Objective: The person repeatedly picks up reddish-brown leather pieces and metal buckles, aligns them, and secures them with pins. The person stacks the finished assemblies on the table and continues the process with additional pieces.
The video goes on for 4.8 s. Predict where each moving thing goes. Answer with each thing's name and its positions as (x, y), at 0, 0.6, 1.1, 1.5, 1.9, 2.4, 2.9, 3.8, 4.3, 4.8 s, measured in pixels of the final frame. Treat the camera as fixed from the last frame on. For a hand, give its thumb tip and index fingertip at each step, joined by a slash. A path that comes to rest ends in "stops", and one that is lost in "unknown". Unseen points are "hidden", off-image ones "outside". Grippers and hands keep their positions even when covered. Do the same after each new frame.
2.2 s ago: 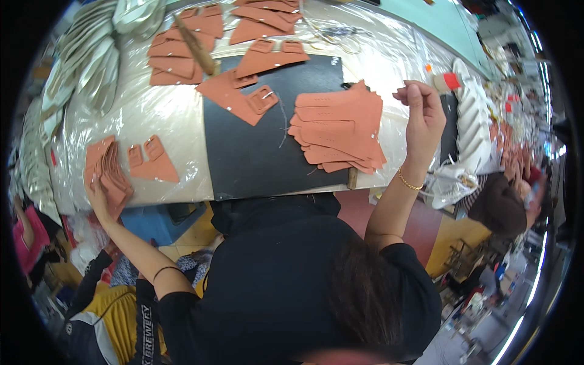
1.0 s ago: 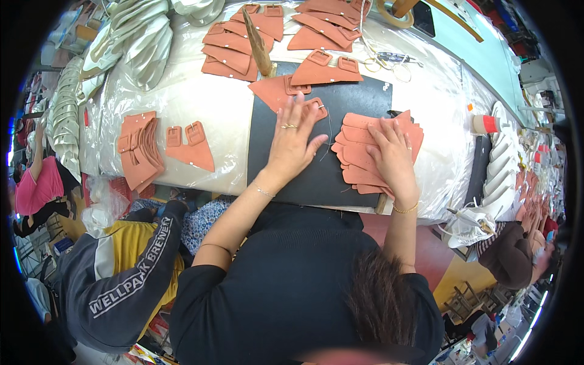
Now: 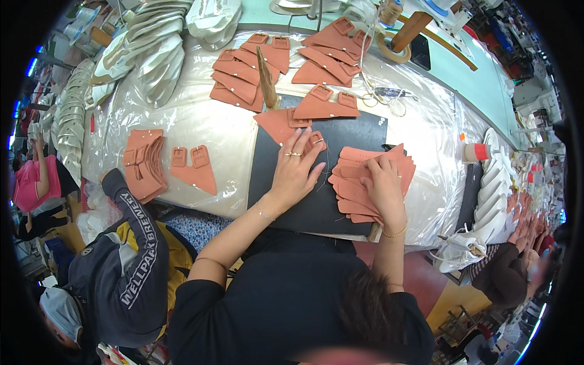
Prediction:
reddish-brown leather piece with two buckles: (334, 54) (334, 54) (334, 55) (333, 50) (335, 156) (295, 174) (301, 175) (303, 194) (301, 192) (299, 207)
reddish-brown leather piece with two straps: (376, 165) (376, 165) (376, 165) (376, 165) (376, 165) (376, 165) (376, 171) (366, 173) stops
left hand: (322, 166)/(322, 144) (345, 84)/(339, 75) (335, 75)/(336, 63) (339, 66)/(342, 50) (309, 159)/(309, 149) (293, 206)/(296, 189) (310, 197)/(304, 192) (314, 207)/(318, 182) (318, 214)/(325, 201) (325, 224)/(334, 212)
right hand: (365, 179)/(368, 165) (363, 179)/(366, 164) (361, 176)/(365, 164) (361, 176)/(366, 163) (362, 174)/(368, 163) (354, 195)/(357, 180) (360, 190)/(362, 183) (341, 177)/(339, 176) (337, 197)/(338, 195) (342, 201)/(344, 200)

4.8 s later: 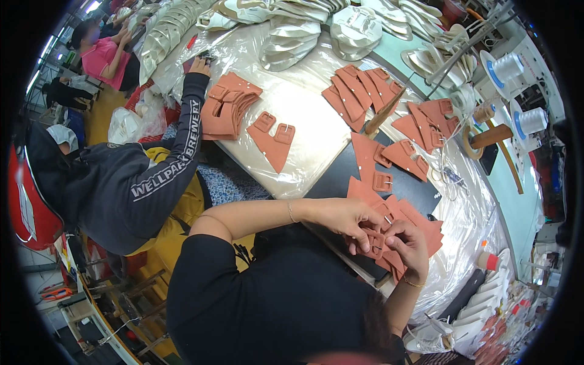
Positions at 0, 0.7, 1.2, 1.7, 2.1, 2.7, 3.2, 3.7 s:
reddish-brown leather piece with two buckles: (372, 219) (373, 212) (367, 193) (379, 190) (381, 185) (379, 181) (382, 193) (371, 204)
reddish-brown leather piece with two straps: (409, 226) (409, 226) (409, 219) (413, 217) (411, 214) (400, 210) (371, 227) (361, 223)
left hand: (367, 247)/(377, 242) (373, 242)/(377, 232) (379, 224)/(389, 210) (391, 216)/(397, 199) (392, 213)/(396, 199) (389, 209)/(395, 195) (372, 223)/(396, 202) (350, 187)/(359, 204)
right hand: (386, 238)/(387, 238) (387, 233)/(387, 228) (396, 221)/(405, 208) (414, 215)/(416, 212) (424, 212)/(419, 211) (395, 219)/(402, 214) (388, 222)/(392, 219) (390, 222)/(398, 225)

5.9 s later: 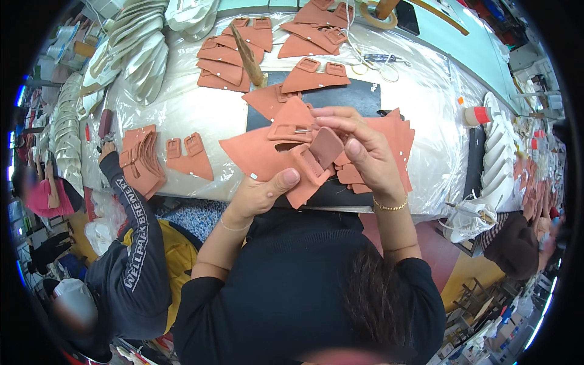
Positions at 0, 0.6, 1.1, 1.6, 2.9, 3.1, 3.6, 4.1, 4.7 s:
reddish-brown leather piece with two buckles: (272, 153) (267, 157) (264, 158) (264, 157) (258, 171) (258, 164) (277, 179) (282, 186) (285, 197)
reddish-brown leather piece with two straps: (321, 155) (322, 155) (316, 169) (315, 167) (320, 158) (315, 172) (316, 179) (344, 171) (339, 169)
left hand: (290, 171)/(304, 144) (298, 179)/(301, 144) (301, 177)/(308, 160) (299, 173)/(305, 152) (269, 195)/(261, 189) (252, 184)/(240, 175) (281, 168)/(278, 155) (291, 171)/(302, 147) (293, 186)/(296, 154)
right hand: (342, 146)/(318, 122) (342, 133)/(330, 124) (325, 160)/(319, 149) (317, 157)/(314, 145) (345, 131)/(345, 128) (313, 142)/(315, 133) (316, 162)/(306, 144) (334, 149)/(326, 141) (323, 149)/(313, 137)

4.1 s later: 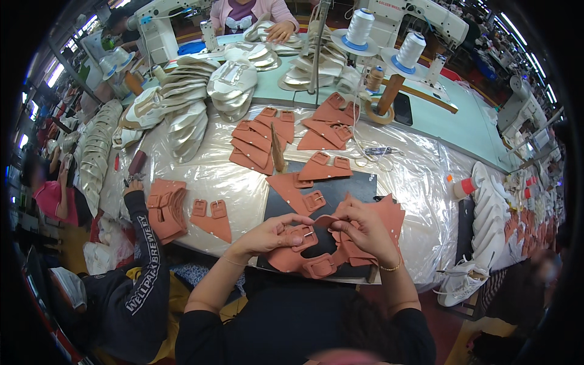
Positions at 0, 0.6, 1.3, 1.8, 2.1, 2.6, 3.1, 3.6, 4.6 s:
reddish-brown leather piece with two buckles: (292, 253) (294, 261) (317, 264) (310, 249) (302, 244) (305, 244) (304, 242) (300, 242) (313, 260)
reddish-brown leather piece with two straps: (342, 242) (339, 239) (350, 246) (337, 240) (316, 213) (334, 220) (328, 224) (323, 231) (344, 244)
left hand: (301, 240)/(311, 223) (301, 252)/(305, 229) (317, 258)/(312, 238) (315, 244)/(309, 226) (317, 230)/(313, 213) (317, 221)/(315, 210) (316, 218)/(313, 209) (318, 230)/(318, 217) (315, 268)/(323, 256)
right hand: (335, 225)/(330, 218) (328, 223)/(321, 214) (325, 230)/(321, 231) (322, 224)/(321, 219) (319, 223)/(327, 212) (344, 196)/(347, 199) (332, 211)/(337, 211) (345, 213)/(334, 203) (326, 218)/(342, 224)

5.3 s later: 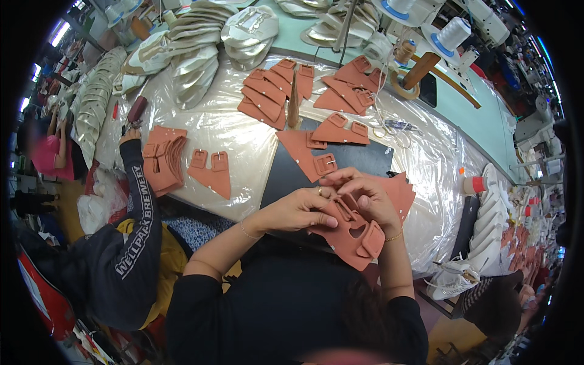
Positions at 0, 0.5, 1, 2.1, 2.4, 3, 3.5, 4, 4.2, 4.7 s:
reddish-brown leather piece with two buckles: (349, 237) (344, 235) (341, 229) (324, 214) (293, 213) (295, 215) (169, 163) (155, 168) (158, 166) (161, 172)
reddish-brown leather piece with two straps: (358, 212) (348, 211) (354, 213) (360, 194) (342, 199) (346, 189) (198, 152) (166, 141) stops
left hand: (334, 225)/(336, 222) (331, 224)/(335, 219) (331, 222)/(334, 212) (305, 211)/(309, 204) (279, 196)/(275, 194) (289, 213)/(293, 207) (191, 141)/(192, 132) (138, 164)/(133, 165) (146, 172)/(133, 174) (162, 145)/(152, 143)
right hand: (356, 205)/(338, 192) (345, 199)/(336, 193) (350, 205)/(333, 192) (386, 178)/(380, 176) (355, 180)/(360, 172) (360, 168)/(364, 168) (383, 163)/(382, 165) (377, 174)/(377, 176) (381, 172)/(381, 174) (440, 188)/(437, 189)

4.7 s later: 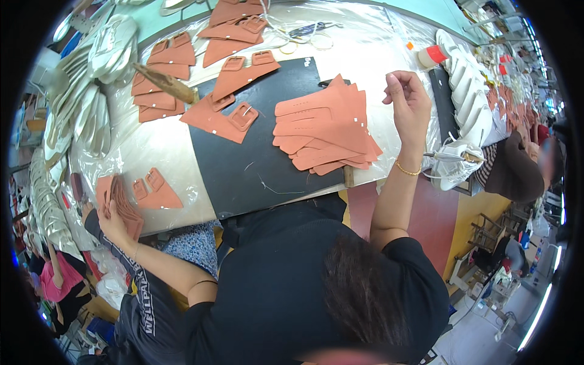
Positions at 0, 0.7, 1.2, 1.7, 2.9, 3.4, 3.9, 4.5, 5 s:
reddish-brown leather piece with two buckles: (159, 112) (159, 112) (162, 108) (162, 129) (252, 186) (268, 175) (267, 190) (271, 196) (252, 184)
reddish-brown leather piece with two straps: (321, 109) (321, 109) (321, 109) (318, 114) (287, 121) (278, 124) (297, 143) (300, 157) (249, 135)
left hand: (111, 200)/(104, 204) (177, 122)/(169, 116) (181, 93)/(161, 96) (158, 121)/(150, 127) (250, 176)/(242, 146) (269, 162)/(269, 141) (280, 181)/(281, 170) (284, 184)/(278, 173) (266, 159)/(267, 152)
right hand: (388, 75)/(386, 78) (307, 135)/(302, 116) (306, 135)/(304, 119) (306, 130)/(306, 117) (281, 129)/(275, 125) (277, 111)/(274, 106) (290, 142)/(288, 141) (287, 157)/(286, 158) (268, 158)/(260, 141)

